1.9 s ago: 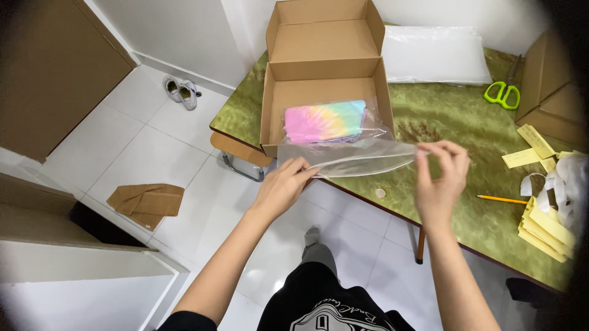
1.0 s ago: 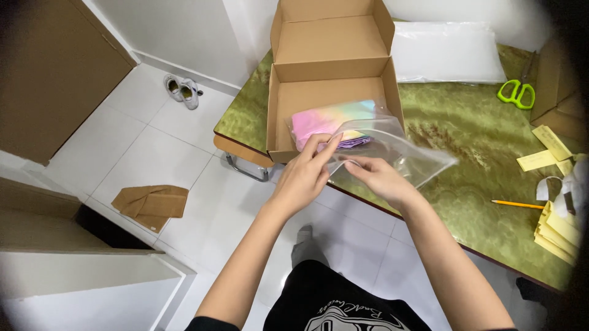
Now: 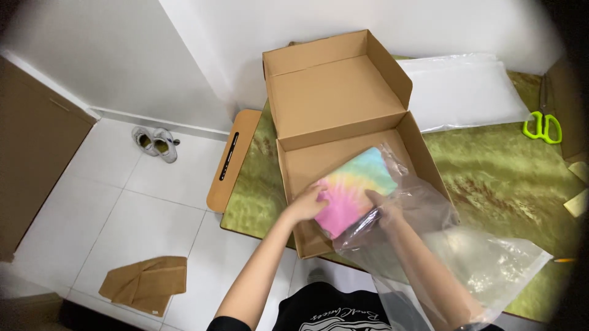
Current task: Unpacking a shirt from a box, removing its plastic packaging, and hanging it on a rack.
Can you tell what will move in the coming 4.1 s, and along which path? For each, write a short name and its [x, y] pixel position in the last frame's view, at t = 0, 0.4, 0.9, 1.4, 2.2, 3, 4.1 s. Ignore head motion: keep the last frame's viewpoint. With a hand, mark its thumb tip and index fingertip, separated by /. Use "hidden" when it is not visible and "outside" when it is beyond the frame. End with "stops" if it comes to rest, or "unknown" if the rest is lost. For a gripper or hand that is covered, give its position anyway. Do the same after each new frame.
tie-dye shirt: [353, 191] [361, 177] [389, 178] [527, 211] outside outside outside
clear plastic bag: [428, 239] [432, 222] [377, 183] [334, 166] [325, 157] stops
left hand: [330, 200]/[329, 187] [329, 174]/[313, 147] [271, 133]/[269, 142] [259, 157]/[239, 148] outside outside outside
right hand: [364, 191]/[372, 192] [383, 167]/[389, 162] [407, 160]/[404, 153] [551, 221]/[565, 210] outside outside outside

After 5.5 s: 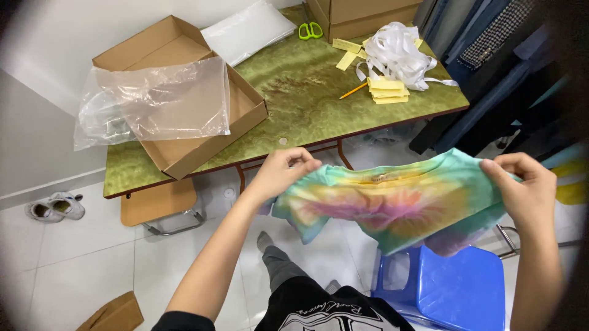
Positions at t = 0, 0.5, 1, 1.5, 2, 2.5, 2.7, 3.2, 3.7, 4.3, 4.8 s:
tie-dye shirt: [387, 202] [387, 202] [432, 189] [562, 153] outside outside outside outside outside outside outside
left hand: [321, 163]/[313, 172] [323, 182]/[322, 176] [380, 152]/[377, 155] [517, 84]/[507, 94] outside outside outside outside outside outside outside
right hand: [483, 162]/[491, 167] [501, 171]/[511, 194] [587, 162]/[586, 190] outside outside outside outside outside outside outside outside

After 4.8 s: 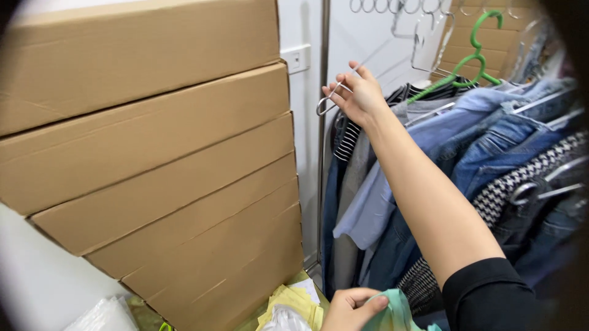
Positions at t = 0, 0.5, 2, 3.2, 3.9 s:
tie-dye shirt: [394, 314] outside outside outside outside
silver wire hanger: [387, 57] [435, 124] hidden outside outside
left hand: [386, 299]/[390, 299] [432, 318]/[438, 321] outside outside outside
right hand: [343, 78]/[350, 65] [468, 158]/[450, 160] unknown

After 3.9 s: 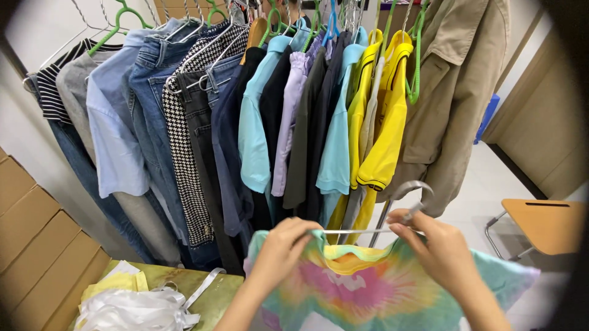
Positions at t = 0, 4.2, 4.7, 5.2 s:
tie-dye shirt: [364, 285] [437, 202] [449, 195] [436, 175]
silver wire hanger: [379, 230] [454, 108] [467, 87] [452, 65]
green plastic hanger: [415, 64] [393, 45] [312, 36] [326, 50]
left hand: [311, 238]/[321, 231] [378, 95]/[384, 96] [270, 69]/[282, 77] [298, 85]/[305, 89]
right hand: [394, 230]/[392, 223] [523, 208]/[517, 215] [538, 171]/[539, 168] unknown

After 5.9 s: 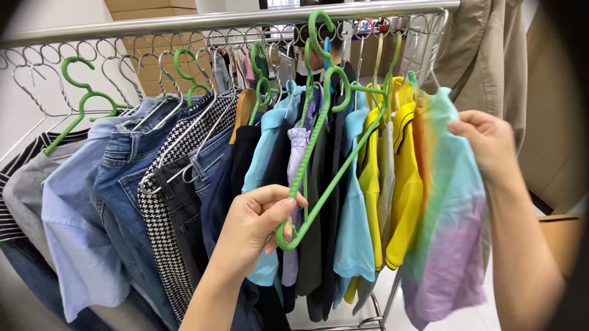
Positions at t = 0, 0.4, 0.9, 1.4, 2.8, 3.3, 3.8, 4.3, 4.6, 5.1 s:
tie-dye shirt: [444, 207] [422, 187] hidden hidden hidden hidden hidden hidden hidden hidden
silver wire hanger: [433, 75] [419, 88] hidden hidden hidden hidden hidden hidden hidden hidden
green plastic hanger: [331, 138] [315, 147] [216, 204] outside [5, 124] [7, 122] [3, 134] stops
left hand: [294, 202]/[306, 207] [259, 209]/[273, 214] [86, 306]/[105, 323] outside outside outside [76, 146]/[66, 140] [88, 133]/[85, 132] [120, 135]/[111, 126] [120, 121]/[120, 117]
right hand: [448, 127]/[449, 124] [424, 154]/[436, 138] [339, 186]/[342, 155] [262, 221]/[257, 198] [268, 228]/[260, 218] [272, 231]/[265, 222] [273, 232]/[265, 224] [270, 234]/[262, 225] [265, 237]/[257, 227] [263, 242]/[254, 232]

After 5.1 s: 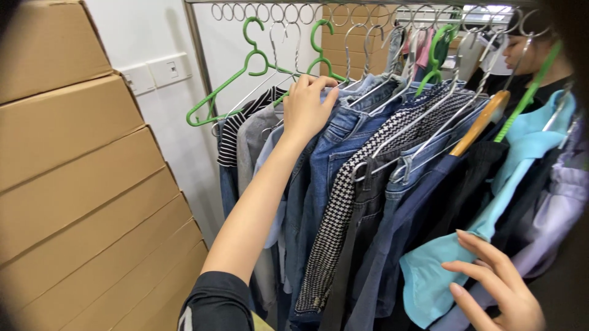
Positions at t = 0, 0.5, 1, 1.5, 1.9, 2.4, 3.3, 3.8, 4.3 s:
left hand: [338, 91]/[337, 87] [414, 128]/[413, 124] [426, 216]/[424, 204] outside outside outside unknown
right hand: [452, 286]/[444, 268] [453, 290]/[442, 270] [462, 329]/[448, 310] outside outside outside outside outside outside

